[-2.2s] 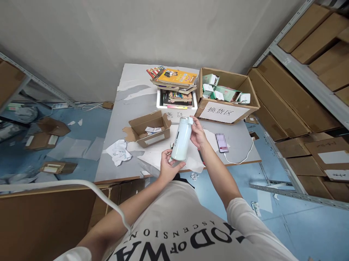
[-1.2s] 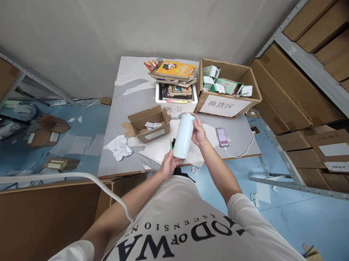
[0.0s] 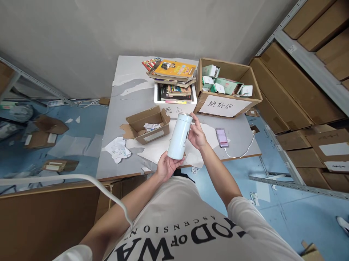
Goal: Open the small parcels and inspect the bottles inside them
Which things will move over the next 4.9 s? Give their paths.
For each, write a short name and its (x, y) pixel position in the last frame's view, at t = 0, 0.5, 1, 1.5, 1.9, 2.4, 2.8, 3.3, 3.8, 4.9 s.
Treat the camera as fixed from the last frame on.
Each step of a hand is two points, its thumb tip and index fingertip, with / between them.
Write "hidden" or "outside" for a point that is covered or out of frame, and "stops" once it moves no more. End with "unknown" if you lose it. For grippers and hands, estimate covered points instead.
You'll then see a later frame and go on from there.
light blue bottle: (179, 136) (180, 138) (181, 140) (181, 140) (180, 140) (190, 136) (187, 145) (179, 142) (176, 146) hidden
left hand: (169, 151)/(178, 149) (170, 152)/(182, 152) (170, 151)/(182, 151) (178, 154)/(178, 148) (176, 158)/(175, 147) (178, 153)/(170, 134) (176, 153)/(171, 136) (178, 156)/(174, 139) (177, 155)/(172, 137) (173, 147)/(170, 139)
right hand: (193, 124)/(191, 114) (190, 128)/(191, 114) (190, 128)/(200, 115) (190, 127)/(202, 114) (186, 131)/(186, 119) (200, 134)/(206, 124) (196, 144)/(203, 133) (178, 149)/(180, 137) (176, 157)/(174, 146) (176, 143)/(171, 138)

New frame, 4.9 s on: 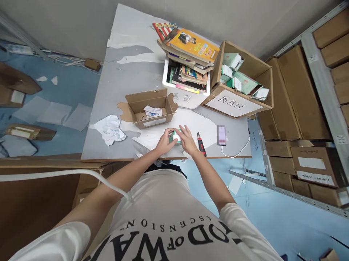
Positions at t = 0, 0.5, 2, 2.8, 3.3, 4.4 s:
small green and white bottle carton: (174, 137) (176, 136) hidden (257, 81) stops
small brown cardboard box with flaps: (150, 109) (150, 109) (150, 109) (154, 114) (174, 138) (172, 141)
left hand: (177, 140)/(174, 130) (174, 142)/(170, 130) (156, 153)/(152, 150) (145, 131)/(137, 122) (160, 148)/(152, 136) (160, 145)/(153, 134)
right hand: (180, 137)/(175, 129) (174, 144)/(171, 130) unknown

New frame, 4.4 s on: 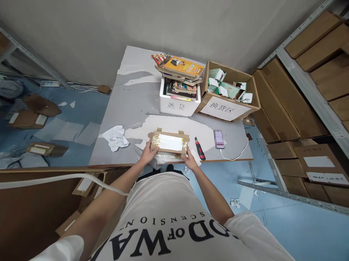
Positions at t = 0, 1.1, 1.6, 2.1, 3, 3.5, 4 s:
red and black utility knife: (200, 149) (169, 135) (178, 137) (203, 141) (201, 144) (204, 149) (204, 149)
crumpled white wrapping paper: (115, 138) (115, 138) (115, 138) (115, 138) (115, 138) (115, 138) (122, 135)
left hand: (159, 148)/(153, 139) (165, 149)/(168, 143) (164, 150)/(169, 143) (164, 150)/(169, 142) (159, 150)/(158, 137) (156, 144)/(150, 133) (130, 136)/(123, 134)
right hand: (182, 155)/(187, 145) (170, 139)/(161, 134) (182, 139)/(172, 137) (209, 145)/(198, 140) (204, 146)/(205, 141) (184, 146)/(192, 135) (182, 143)/(187, 135)

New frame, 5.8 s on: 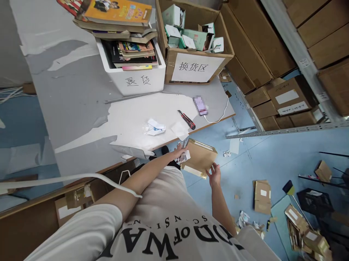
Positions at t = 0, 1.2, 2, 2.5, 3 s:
small brown cardboard box with flaps: (198, 159) (186, 150) stops
crumpled white wrapping paper: (155, 128) (168, 132) hidden hidden hidden
left hand: (188, 146)/(182, 144) (171, 138)/(173, 137) unknown
right hand: (219, 165)/(213, 163) (173, 135)/(171, 132) (207, 145)/(210, 142) (188, 123)/(192, 117) (151, 118)/(151, 109)

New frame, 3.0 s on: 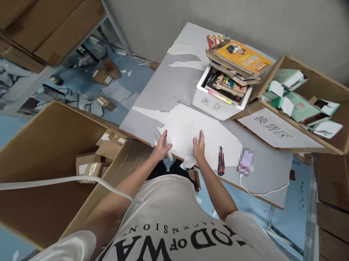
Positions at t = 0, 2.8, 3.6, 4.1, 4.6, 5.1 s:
taped brown parcel with white labels: hidden (96, 147) (62, 152) (35, 146) (138, 125) (192, 136)
left hand: (171, 144)/(166, 130) (76, 162)/(87, 157) (30, 176)/(50, 167) outside/(14, 158) (102, 124)/(116, 120) (174, 129)/(173, 122)

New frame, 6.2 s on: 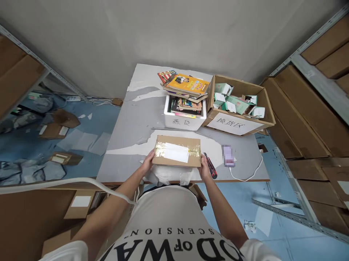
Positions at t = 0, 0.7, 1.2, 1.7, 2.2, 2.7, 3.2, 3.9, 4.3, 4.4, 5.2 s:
left hand: (155, 153)/(157, 149) (154, 156)/(155, 157) (155, 152)/(153, 159) (155, 171)/(156, 164) (155, 153)/(152, 160) (151, 154)/(153, 158) unknown
right hand: (202, 159)/(200, 155) (195, 160)/(196, 161) (193, 156)/(194, 159) (190, 172)/(192, 163) (197, 155)/(199, 160) (201, 157)/(198, 158) (195, 163)/(195, 161) (197, 161)/(196, 158) (194, 165)/(194, 159) (197, 160)/(197, 161) (210, 168)/(212, 165)

